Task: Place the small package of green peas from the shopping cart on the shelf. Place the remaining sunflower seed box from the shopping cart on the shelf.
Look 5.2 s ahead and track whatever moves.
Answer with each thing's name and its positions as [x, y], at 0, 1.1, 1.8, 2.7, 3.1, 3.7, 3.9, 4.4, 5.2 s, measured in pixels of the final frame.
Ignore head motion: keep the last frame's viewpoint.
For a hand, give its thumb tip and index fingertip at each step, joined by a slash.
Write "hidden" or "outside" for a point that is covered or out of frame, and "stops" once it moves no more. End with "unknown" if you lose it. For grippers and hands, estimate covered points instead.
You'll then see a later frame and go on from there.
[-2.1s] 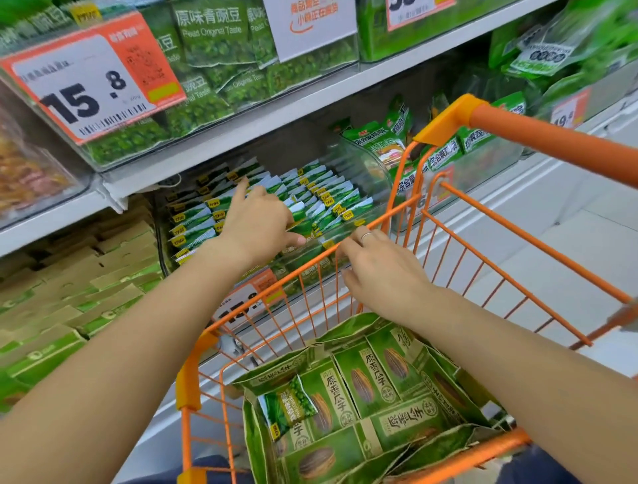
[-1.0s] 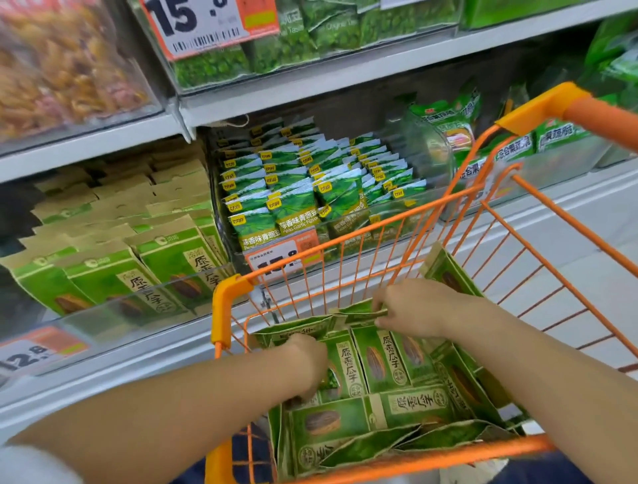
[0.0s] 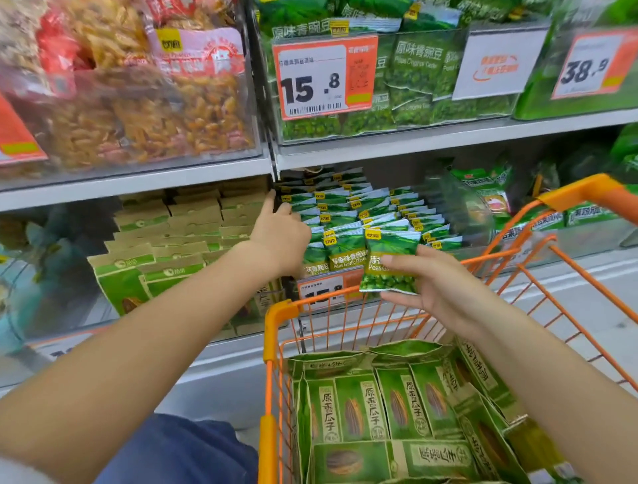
small green pea packet: [390, 261] [309, 259] [314, 261] [309, 260] stops
green sunflower seed pack: hidden hidden hidden [360, 475] [382, 424] [34, 299] [42, 264] [114, 313] [96, 322]
left hand: [309, 272]/[296, 244] [297, 240]/[297, 225] [309, 267]/[298, 239] [355, 362]/[350, 354] [319, 325]/[330, 316] [57, 299]/[36, 286] [70, 274]/[44, 249] [107, 302]/[70, 279] [281, 391]/[288, 352]
right hand: [378, 262]/[405, 244] [314, 250]/[312, 236] [312, 255]/[320, 249] [387, 450]/[379, 437] [394, 404]/[392, 393] [190, 301]/[181, 304] [189, 300]/[174, 305] [266, 343]/[260, 348] [343, 378]/[345, 378]

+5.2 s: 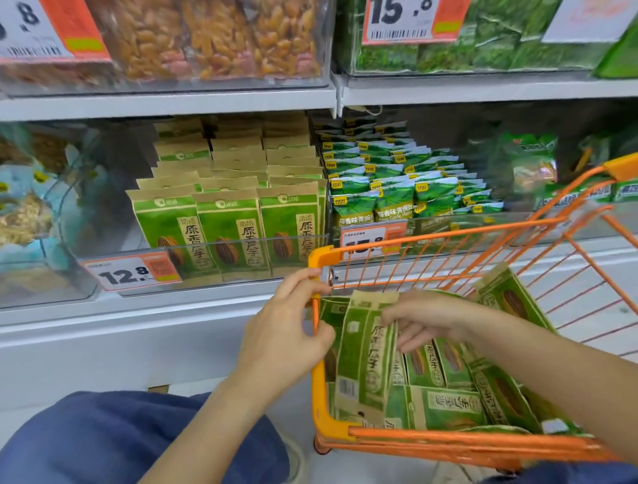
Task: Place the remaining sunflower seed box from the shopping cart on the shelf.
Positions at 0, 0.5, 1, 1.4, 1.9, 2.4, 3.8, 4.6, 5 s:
green sunflower seed pack: [366, 354] [349, 288] [250, 264] [105, 179] [155, 211] [180, 246] [172, 235] stops
green sunflower seed pack: hidden hidden hidden hidden hidden hidden [445, 389] [470, 392] [393, 320]
left hand: [330, 325]/[336, 292] [321, 270]/[318, 245] [256, 279]/[269, 250] [117, 189]/[106, 166] [154, 213]/[128, 186] [168, 232]/[160, 219] [127, 134]/[166, 153] [352, 278]/[360, 276] [357, 270]/[362, 258]
right hand: [378, 324]/[379, 325] [368, 245]/[367, 260] [320, 229]/[306, 249] [288, 258]/[270, 270] [212, 193]/[207, 154] [181, 208]/[176, 203] [309, 254]/[298, 224] [445, 353]/[452, 354] [398, 278]/[401, 281]

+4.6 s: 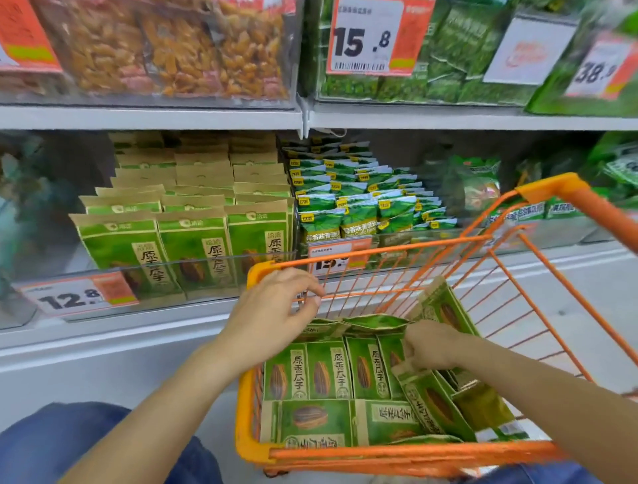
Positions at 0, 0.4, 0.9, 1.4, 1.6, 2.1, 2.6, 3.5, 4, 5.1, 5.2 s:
green sunflower seed pack: [434, 401] [360, 336] [313, 297] [63, 205] outside [1, 170] [85, 171] [105, 176] [113, 168] [106, 157] [106, 157]
green sunflower seed pack: [309, 423] [309, 423] [309, 423] hidden hidden hidden hidden hidden hidden [321, 430] [321, 433]
left hand: [320, 296]/[328, 293] [325, 288]/[330, 276] [329, 278]/[317, 259] [46, 246]/[66, 226] outside [2, 185]/[27, 200] [78, 180]/[92, 169] [81, 133]/[76, 126] [92, 133]/[79, 113] [322, 363]/[326, 350] [324, 367]/[329, 353]
right hand: [410, 364]/[416, 364] [364, 294]/[367, 296] [326, 252]/[332, 255] [173, 197]/[171, 194] [99, 244]/[92, 234] [113, 189]/[130, 194] [130, 186]/[150, 200] [132, 190]/[151, 200] [129, 188]/[139, 195] [340, 444]/[327, 407] [340, 433]/[341, 418]

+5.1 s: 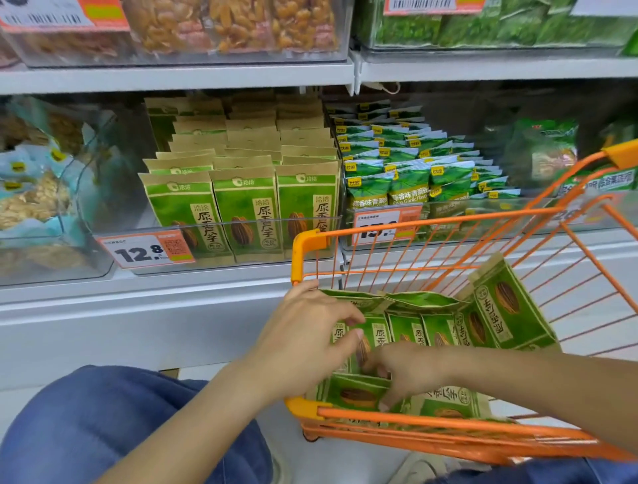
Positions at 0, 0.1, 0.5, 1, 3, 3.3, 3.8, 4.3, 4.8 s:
green sunflower seed pack: [361, 393] [361, 395] [372, 262] [73, 193] [161, 131] [156, 122] stops
green sunflower seed pack: [447, 403] [447, 403] [447, 403] [447, 403] [447, 403] [447, 403] [447, 403] [413, 367] [349, 256]
left hand: [367, 323]/[370, 313] [369, 326]/[373, 316] [366, 260]/[360, 244] [75, 186]/[6, 139] [156, 122]/[186, 149] [114, 132]/[127, 123] [389, 295]/[388, 270] [384, 285]/[384, 270] [351, 250]/[350, 225]
right hand: [379, 408]/[367, 374] [380, 399]/[381, 385] [349, 214]/[359, 203] [219, 172]/[217, 162] [193, 164]/[205, 159] [280, 185]/[278, 193] [434, 348]/[423, 330] [415, 342]/[415, 345] [378, 224]/[378, 225]

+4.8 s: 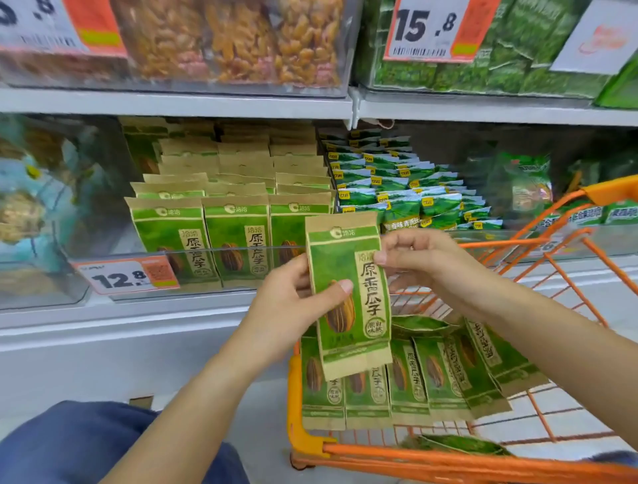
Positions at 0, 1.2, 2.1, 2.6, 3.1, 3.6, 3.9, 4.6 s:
green sunflower seed pack: [348, 294] [139, 162] [148, 152] [149, 154] [150, 155] [144, 148] stops
green sunflower seed pack: hidden hidden hidden hidden hidden [349, 321] [383, 328] [373, 295]
left hand: [348, 284]/[346, 259] [124, 181]/[117, 181] [116, 144]/[108, 126] unknown
right hand: [375, 259]/[374, 259] [241, 198]/[244, 181] [243, 201]/[244, 182] [244, 201]/[244, 181] [242, 202]/[244, 182] [357, 292]/[356, 290] [395, 344]/[386, 308] [374, 259]/[394, 280]

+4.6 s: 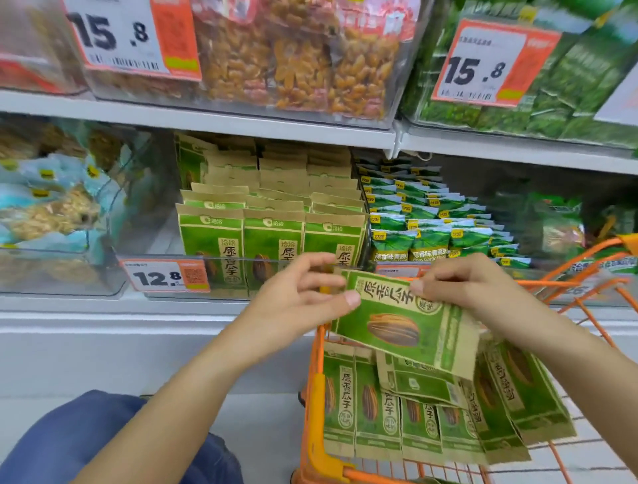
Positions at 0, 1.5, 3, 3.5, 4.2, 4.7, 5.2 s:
green sunflower seed pack: [404, 321] [186, 198] [188, 197] [193, 182] [179, 165] stops
green sunflower seed pack: [421, 382] [421, 382] [421, 382] [421, 382] [421, 382] [421, 382] [394, 367]
left hand: [362, 301]/[342, 259] [191, 185]/[178, 170] [177, 192]/[177, 152] [187, 181]/[179, 126] [177, 153]/[224, 189] [291, 250]/[309, 258] [403, 344]/[397, 335]
right hand: [405, 285]/[424, 308] [201, 211]/[218, 186] [201, 212]/[218, 186] [203, 212]/[221, 185] [252, 222]/[267, 191] [397, 340]/[406, 344] [423, 382]/[404, 341]

